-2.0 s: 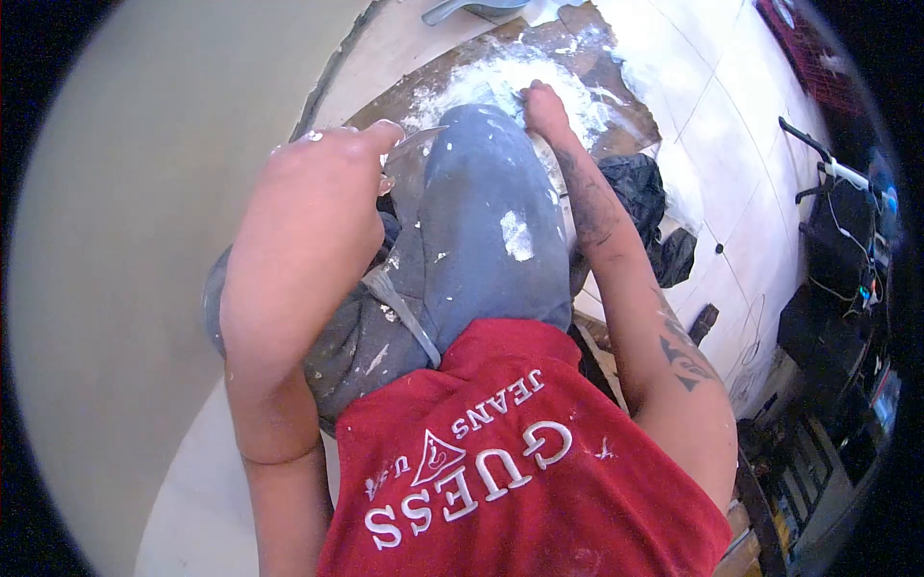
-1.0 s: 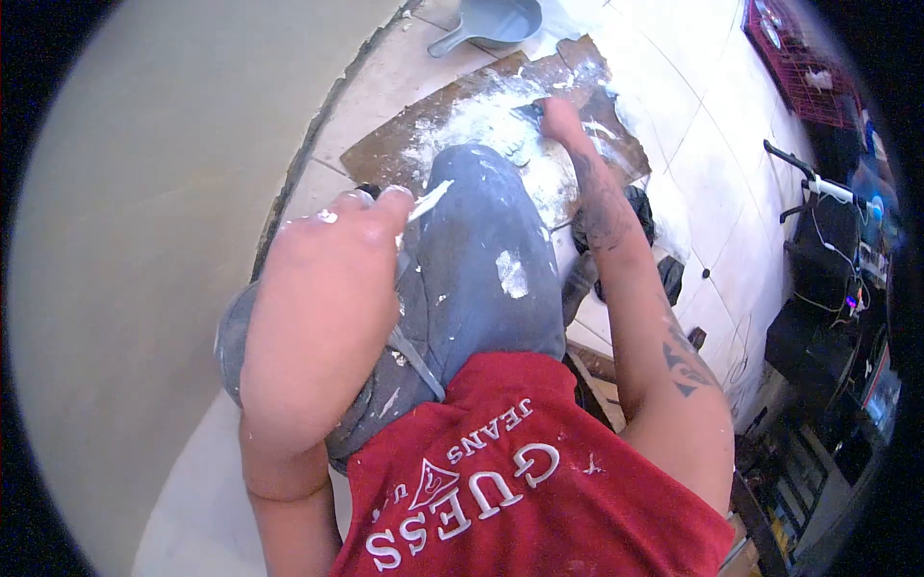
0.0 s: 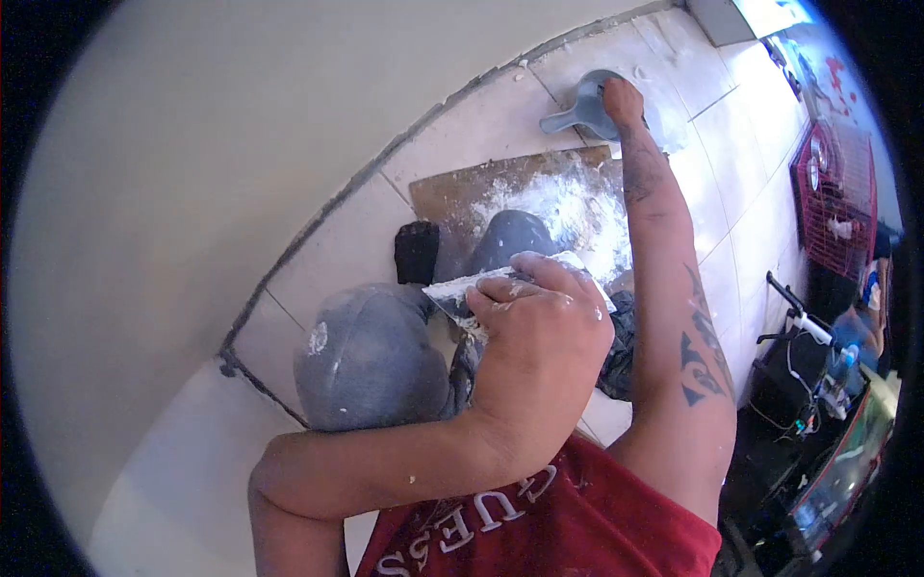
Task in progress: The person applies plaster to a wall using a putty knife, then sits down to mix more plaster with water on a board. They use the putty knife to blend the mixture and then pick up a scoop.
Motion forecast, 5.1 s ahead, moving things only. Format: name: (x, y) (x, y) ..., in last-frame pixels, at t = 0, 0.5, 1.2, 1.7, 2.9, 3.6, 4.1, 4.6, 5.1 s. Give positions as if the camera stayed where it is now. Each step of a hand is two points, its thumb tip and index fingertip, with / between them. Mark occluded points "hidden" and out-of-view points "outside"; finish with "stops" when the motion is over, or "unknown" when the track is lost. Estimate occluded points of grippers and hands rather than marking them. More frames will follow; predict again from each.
blue plastic scraper: (601, 92) (612, 113) (592, 232) (580, 227) (594, 245) (590, 242) (586, 248) (618, 248) (610, 253)
plaster-covered metal scraper: (484, 288) (465, 300) (563, 315) (549, 326) (546, 303) (534, 295) (529, 282) (525, 176) (492, 198)
left hand: (548, 305)/(543, 280) (531, 339)/(527, 329) (569, 386)/(575, 366) (546, 404)/(551, 393) (537, 387)/(545, 380) (524, 372)/(544, 346) (566, 365)/(600, 337) (549, 187)/(552, 169) (517, 199)/(515, 178)
right hand: (609, 87)/(607, 87) (626, 112)/(621, 98) (607, 243)/(599, 229) (597, 235)/(588, 225) (603, 255)/(600, 242) (602, 246)/(597, 233) (591, 254)/(588, 246) (618, 260)/(619, 249) (609, 259)/(609, 251)

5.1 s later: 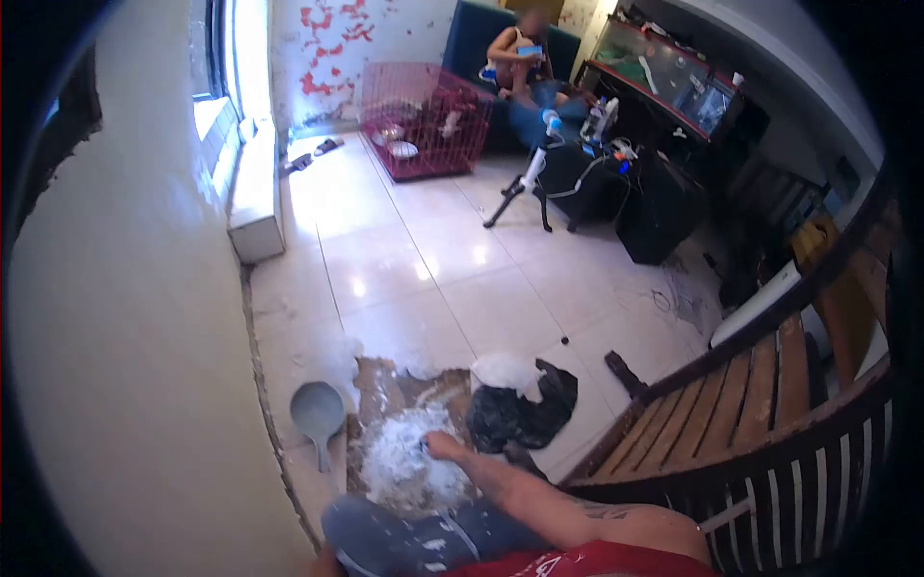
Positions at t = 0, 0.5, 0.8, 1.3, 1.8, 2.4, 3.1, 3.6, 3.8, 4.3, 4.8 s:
blue plastic scraper: (422, 444) (424, 473) (420, 477) (423, 473) (423, 466) (437, 463) (432, 465) stops
plaster-covered metal scraper: (372, 507) (385, 520) (386, 505) stops
gray-blue water scoop: (316, 413) (316, 413) (316, 413) (316, 413) (339, 435) (332, 444) (366, 459) (370, 460) stops
left hand: (365, 511)/(353, 504) (376, 518)/(364, 513) (373, 511)/(351, 509) (369, 511)/(348, 506) (337, 447)/(332, 446) (342, 461)/(334, 464) (376, 498)/(367, 494) stops
right hand: (426, 447)/(421, 444) (419, 461)/(418, 452) (417, 465)/(412, 462) (420, 465)/(415, 457) (417, 464)/(418, 450) (435, 455)/(435, 447) (429, 458)/(428, 450) stops

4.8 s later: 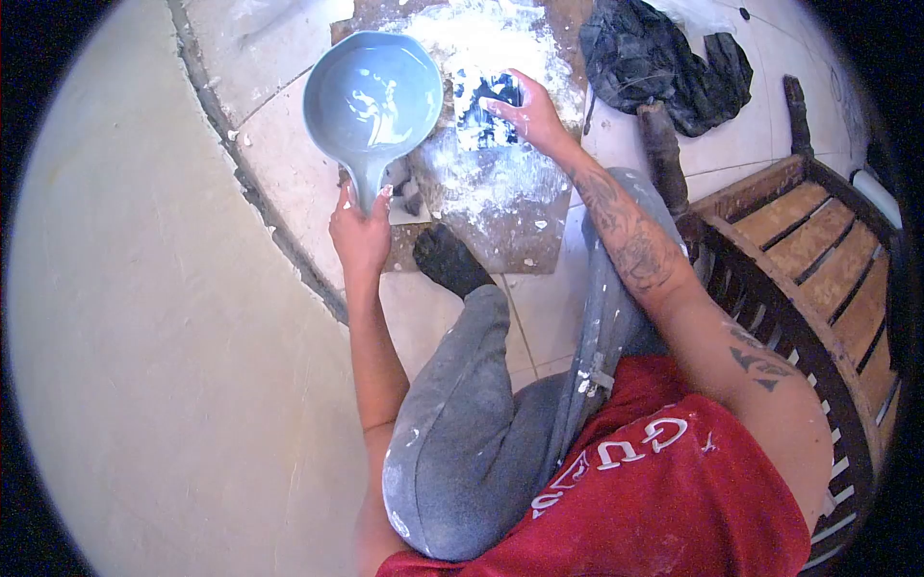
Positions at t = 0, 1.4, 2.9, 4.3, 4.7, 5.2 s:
blue plastic scraper: (487, 108) (480, 110) (494, 95) (457, 90) (462, 72) (425, 80)
gray-blue water scoop: (372, 101) (383, 99) (357, 106) (289, 137) (269, 88) (269, 88)
left hand: (385, 190)/(363, 181) (389, 191)/(364, 178) (372, 191)/(355, 182) (276, 142)/(266, 143) (483, 233)/(456, 215) (496, 243)/(482, 219)
right hand: (484, 103)/(490, 82) (480, 107)/(485, 85) (492, 88)/(495, 72) (474, 71)/(441, 64) (474, 64)/(453, 51) (453, 72)/(435, 69)

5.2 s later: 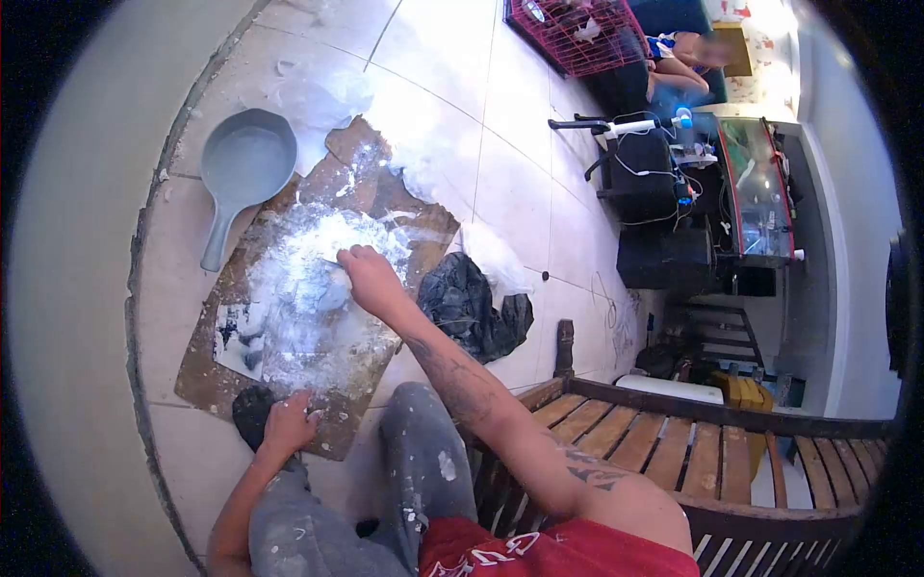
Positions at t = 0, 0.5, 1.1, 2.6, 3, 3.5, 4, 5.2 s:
blue plastic scraper: (335, 268) (342, 269) (347, 277) (356, 290) (372, 300) (355, 294) (372, 311) (354, 327)
plaster-covered metal scraper: (241, 338) (241, 338) (241, 338) hidden (293, 288) (331, 293) (301, 291) (306, 320)
left hand: (317, 417)/(309, 394) (317, 417)/(310, 390) (302, 399)/(288, 374) (317, 305)/(317, 297) (302, 288)/(292, 273) (334, 315)/(328, 306) (303, 294)/(296, 284) (319, 339)/(322, 335)
right hand: (356, 274)/(346, 265) (358, 276)/(344, 256) (369, 282)/(358, 270) (363, 302)/(361, 300) (380, 302)/(396, 284) (354, 303)/(367, 283) (370, 335)/(379, 312) (381, 337)/(364, 318)

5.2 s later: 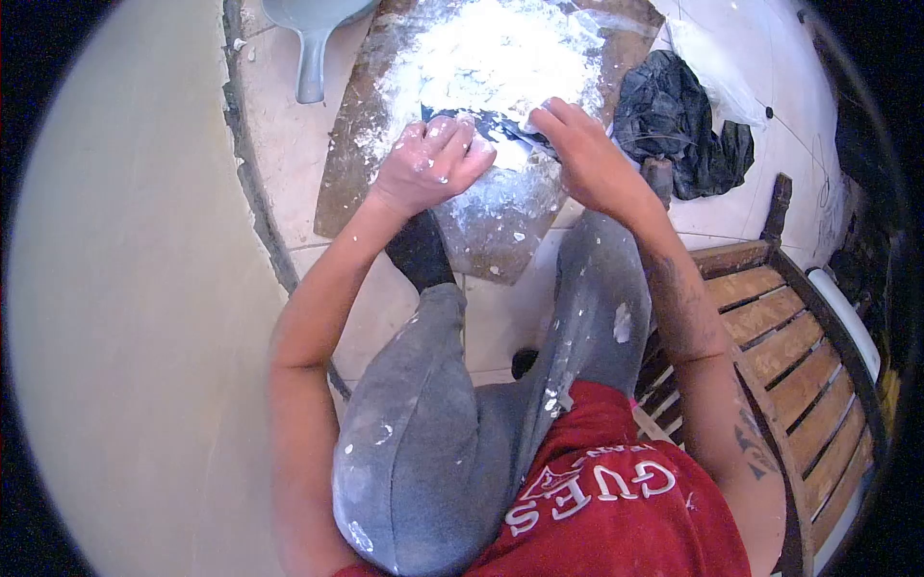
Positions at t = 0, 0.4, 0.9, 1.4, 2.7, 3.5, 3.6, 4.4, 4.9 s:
blue plastic scraper: (523, 136) (519, 99) (499, 93) (507, 101) (498, 66) (491, 52) (518, 56) (544, 59) (537, 111)
plaster-covered metal scraper: (462, 127) (461, 123) (455, 149) (411, 206) (410, 206) (410, 207) (411, 205) (411, 195) (484, 83)
left hand: (471, 154)/(474, 148) (450, 145)/(445, 148) (419, 178)/(421, 175) (414, 219)/(394, 214) (416, 221)/(397, 214) (415, 219)/(395, 210) (416, 220)/(394, 211) (415, 214)/(398, 203) (485, 105)/(458, 77)
right hand: (563, 149)/(536, 122) (548, 115)/(523, 85) (526, 103)/(515, 85) (477, 118)/(469, 105) (522, 60)/(503, 50) (514, 46)/(492, 35) (512, 67)/(495, 58) (557, 67)/(554, 42) (539, 91)/(550, 77)

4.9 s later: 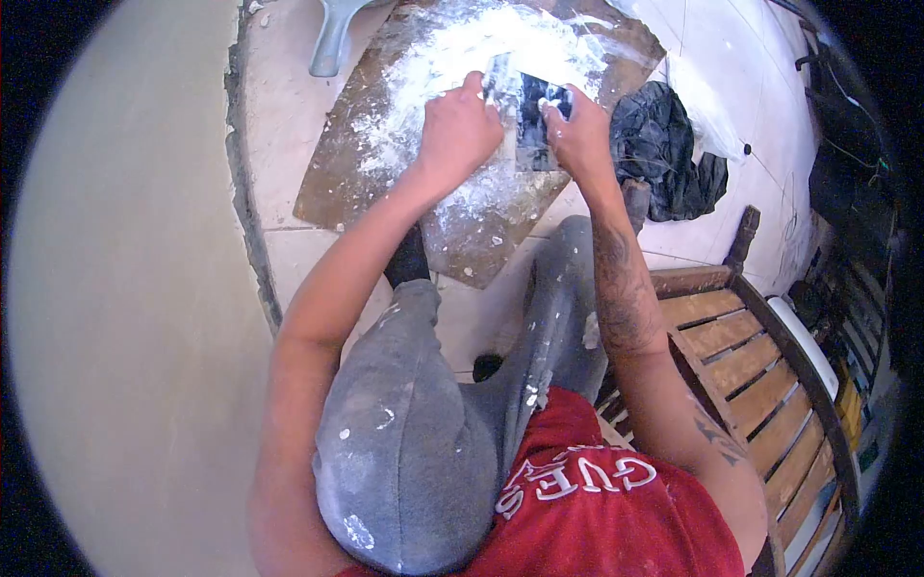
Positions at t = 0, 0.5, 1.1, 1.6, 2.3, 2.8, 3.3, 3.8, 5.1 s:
blue plastic scraper: (541, 121) (570, 121) (568, 119) (553, 108) (526, 70) (496, 86) (494, 64) (490, 89) (519, 63)
plaster-covered metal scraper: (498, 87) (420, 163) (421, 200) stops
left hand: (496, 108)/(474, 77) (416, 185)/(398, 170) (424, 221)/(405, 207) (424, 219)/(406, 206) (422, 219)/(406, 206) (424, 223)/(402, 205) (418, 224)/(398, 206) (418, 224)/(393, 206) (425, 225)/(401, 209)
right hand: (548, 103)/(559, 92) (581, 109)/(590, 109) (576, 105)/(589, 103) (564, 96)/(578, 98) (524, 60)/(542, 54) (515, 95)/(498, 82) (526, 74)/(505, 63) (516, 101)/(502, 88) (544, 60)/(524, 53)

